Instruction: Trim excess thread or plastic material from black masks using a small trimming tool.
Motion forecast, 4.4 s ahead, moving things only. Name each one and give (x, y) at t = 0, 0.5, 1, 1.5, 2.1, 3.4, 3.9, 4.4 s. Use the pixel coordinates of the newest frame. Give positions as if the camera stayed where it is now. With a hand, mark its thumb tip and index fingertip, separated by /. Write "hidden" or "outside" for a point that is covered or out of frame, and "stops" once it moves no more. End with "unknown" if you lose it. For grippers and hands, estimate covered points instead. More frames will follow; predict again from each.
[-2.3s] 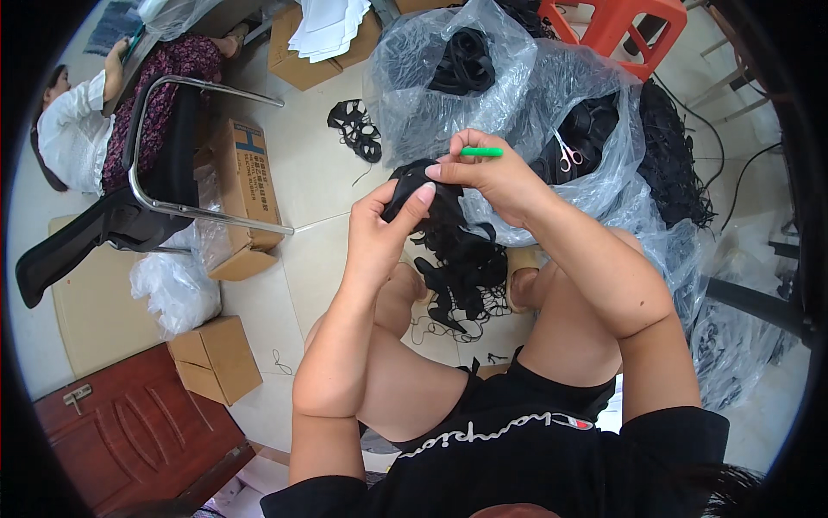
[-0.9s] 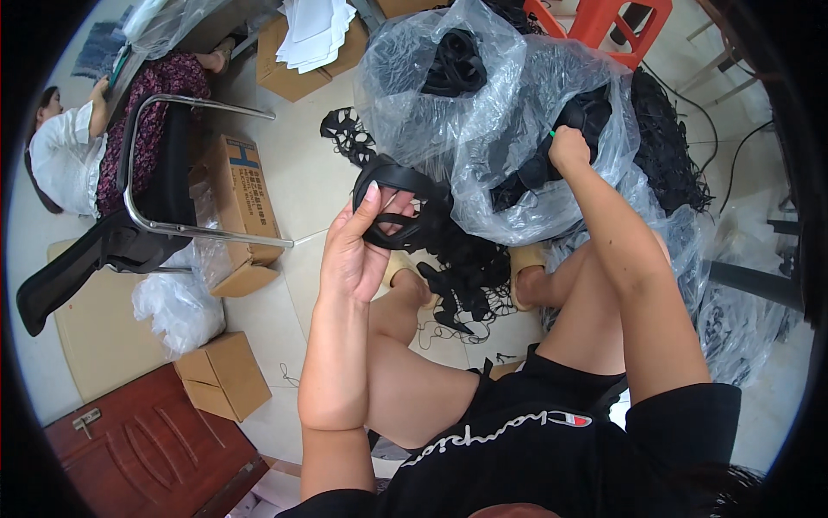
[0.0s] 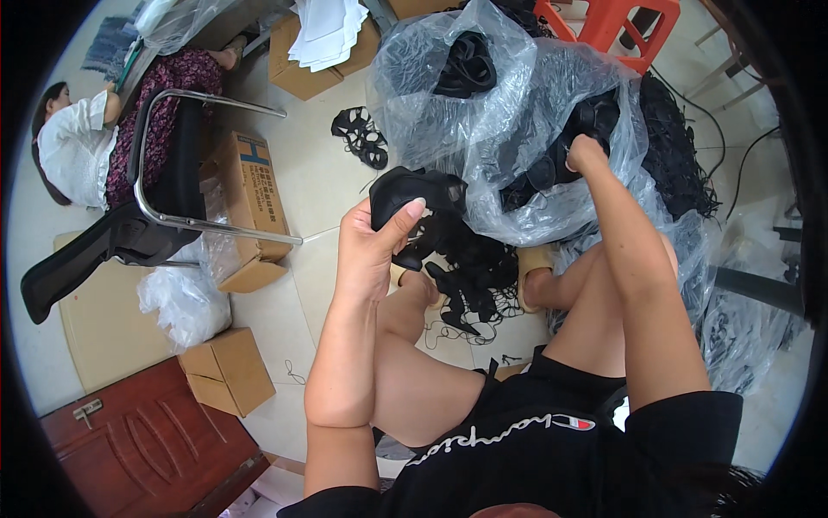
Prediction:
black mask: (411, 197) (388, 192) (388, 189) (393, 191) (418, 212) (496, 119) (494, 57) (478, 63)
small pink-handled scissors: hidden (465, 205) (464, 196) (466, 196) (481, 167) (575, 84) (543, 38) (615, 106)
green trimming tool: (534, 168) (499, 207) (495, 200) (496, 201) (497, 162) hidden (553, 35) (623, 96)
black fabric offcut: hidden hidden hidden hidden hidden (379, 186) (411, 180) (411, 180)
left hand: (420, 204)/(417, 197) (389, 196)/(395, 201) (390, 192)/(393, 198) (399, 196)/(401, 201) (431, 213)/(429, 193) (327, 189)/(345, 172) (443, 243)/(424, 235) (451, 260)/(438, 226)
right hand: (577, 159)/(578, 152) (482, 226)/(470, 206) (479, 216)/(464, 196) (479, 215)/(465, 195) (477, 174)/(460, 155) (550, 80)/(545, 73) (521, 33)/(529, 27) (600, 104)/(620, 113)

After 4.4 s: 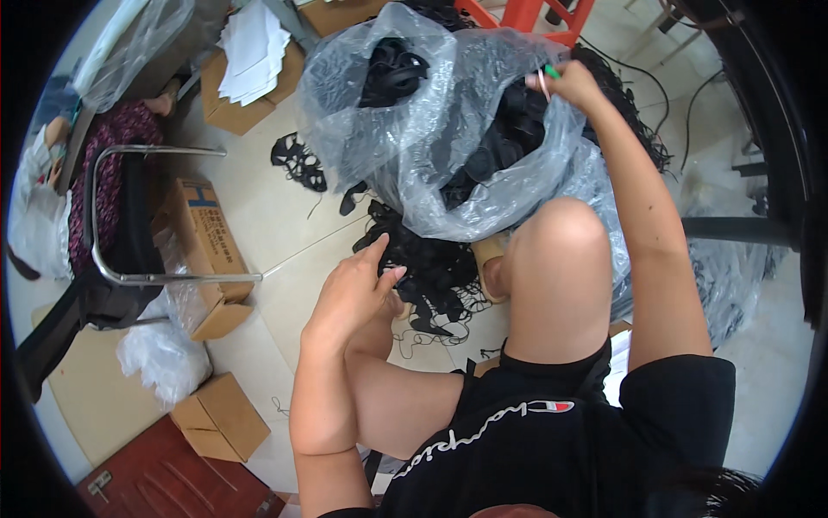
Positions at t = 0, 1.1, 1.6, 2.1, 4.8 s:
small pink-handled scissors: (542, 83) (538, 158) (538, 158) hidden hidden
green trimming tool: (551, 71) (537, 125) (575, 84) (558, 109) (470, 158)
left hand: (400, 270)/(383, 239) (442, 244)/(437, 221) (437, 247)/(432, 221) (436, 256)/(429, 227) (376, 409)/(381, 406)
right hand: (529, 84)/(552, 89) (529, 138)/(535, 125) (551, 84)/(560, 92) (548, 122)/(554, 114) (605, 136)/(599, 143)

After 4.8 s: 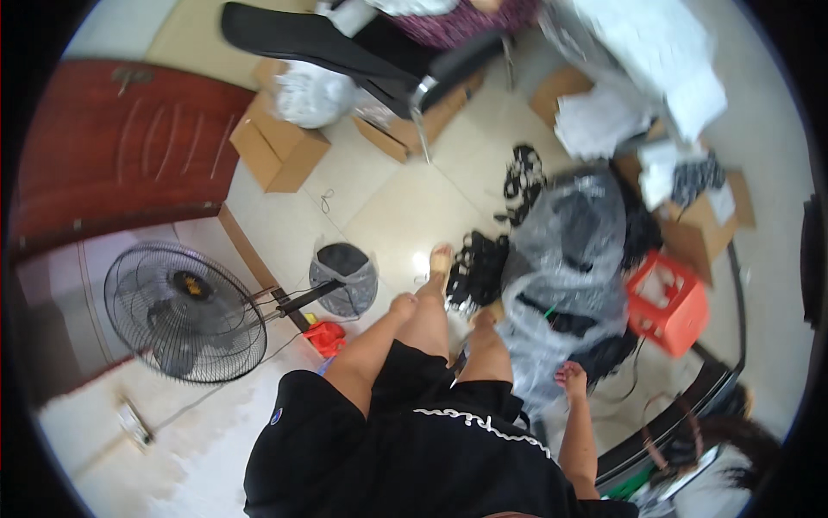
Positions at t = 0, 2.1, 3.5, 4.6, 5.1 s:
left hand: (419, 302)/(420, 302) (261, 257)/(262, 258) (121, 291)/(126, 290) (93, 197)/(91, 195) (70, 178)/(66, 179)
right hand: (568, 369)/(567, 366) (267, 116)/(271, 111) (129, 248)/(131, 249) (71, 184)/(71, 179) (69, 161)/(70, 156)

